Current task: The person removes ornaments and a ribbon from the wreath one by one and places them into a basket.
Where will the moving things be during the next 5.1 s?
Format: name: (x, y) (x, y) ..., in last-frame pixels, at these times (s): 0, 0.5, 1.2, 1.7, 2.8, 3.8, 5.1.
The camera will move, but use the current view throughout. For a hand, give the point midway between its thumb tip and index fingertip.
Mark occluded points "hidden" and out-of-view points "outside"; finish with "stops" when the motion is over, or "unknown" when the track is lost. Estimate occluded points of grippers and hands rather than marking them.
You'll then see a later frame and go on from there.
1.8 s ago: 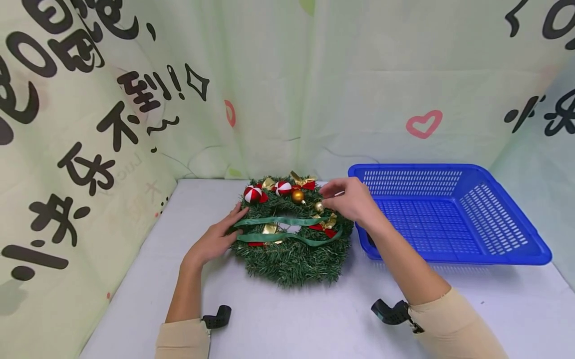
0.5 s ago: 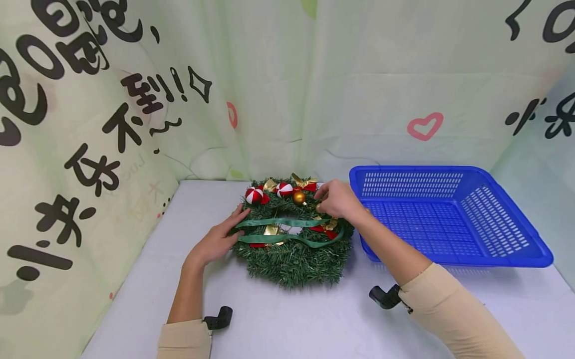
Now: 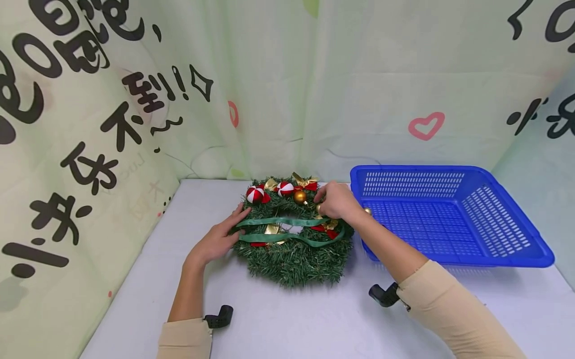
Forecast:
small pale gold ball ornament: (320, 208) (320, 207) (321, 207) (322, 203) (329, 195) (350, 193) (374, 198)
right hand: (326, 207) (326, 207) (328, 206) (328, 203) (335, 196) (355, 195) (377, 197)

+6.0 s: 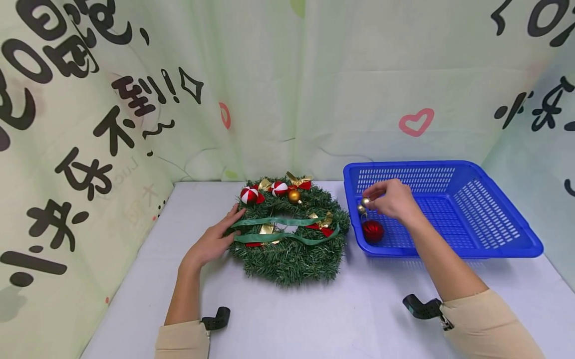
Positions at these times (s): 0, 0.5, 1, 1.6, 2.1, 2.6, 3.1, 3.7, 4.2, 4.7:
small pale gold ball ornament: (366, 202) (365, 204) (364, 206) (364, 208) (364, 216) stops
right hand: (370, 201) (370, 203) (370, 204) (369, 205) (368, 207) (368, 206) (363, 200) (355, 194) (342, 191) (331, 189)

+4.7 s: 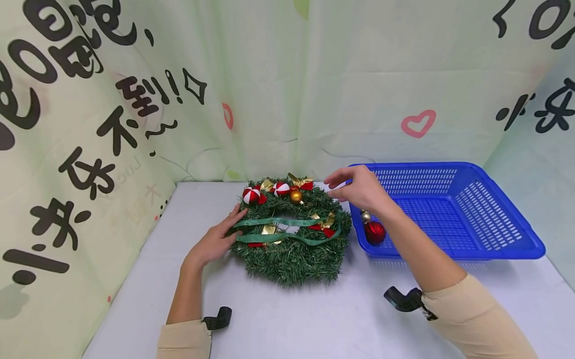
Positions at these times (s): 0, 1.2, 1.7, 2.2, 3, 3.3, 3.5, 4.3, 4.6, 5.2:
right hand: (333, 189) (315, 189) (311, 191) (309, 192) (306, 196) stops

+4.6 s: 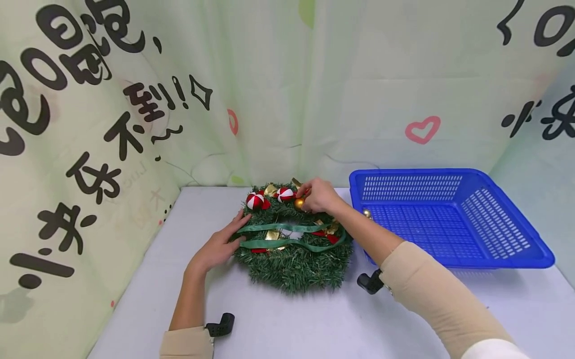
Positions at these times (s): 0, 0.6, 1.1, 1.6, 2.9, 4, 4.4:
larger orange-gold ball ornament: (300, 202) (301, 203) (305, 199) (311, 197) (333, 192) (362, 207) (372, 211)
right hand: (307, 203) (307, 203) (312, 200) (317, 197) (340, 194) (369, 208) (378, 212)

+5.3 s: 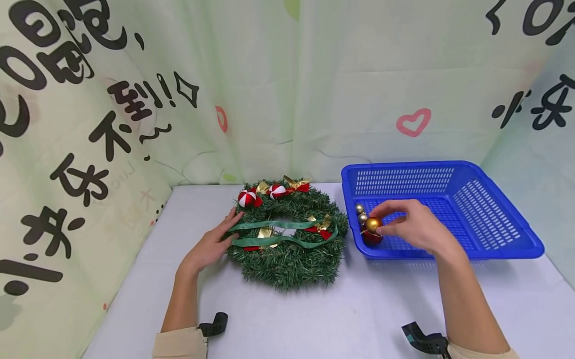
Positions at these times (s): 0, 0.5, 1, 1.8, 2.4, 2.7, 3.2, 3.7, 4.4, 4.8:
larger orange-gold ball ornament: (372, 224) (374, 228) (376, 236) (373, 242) (371, 246) stops
right hand: (377, 224) (379, 228) (379, 237) (376, 242) (376, 242) (376, 240) (375, 225) (368, 210) (356, 198) (342, 192)

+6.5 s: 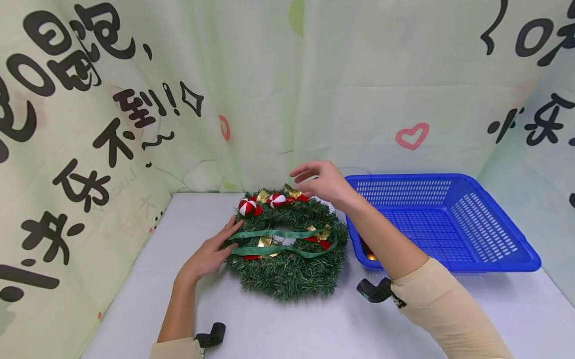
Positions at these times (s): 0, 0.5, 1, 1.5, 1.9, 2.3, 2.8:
right hand: (301, 181) (293, 188) (290, 189) (285, 192) (285, 196) (282, 199) (280, 201)

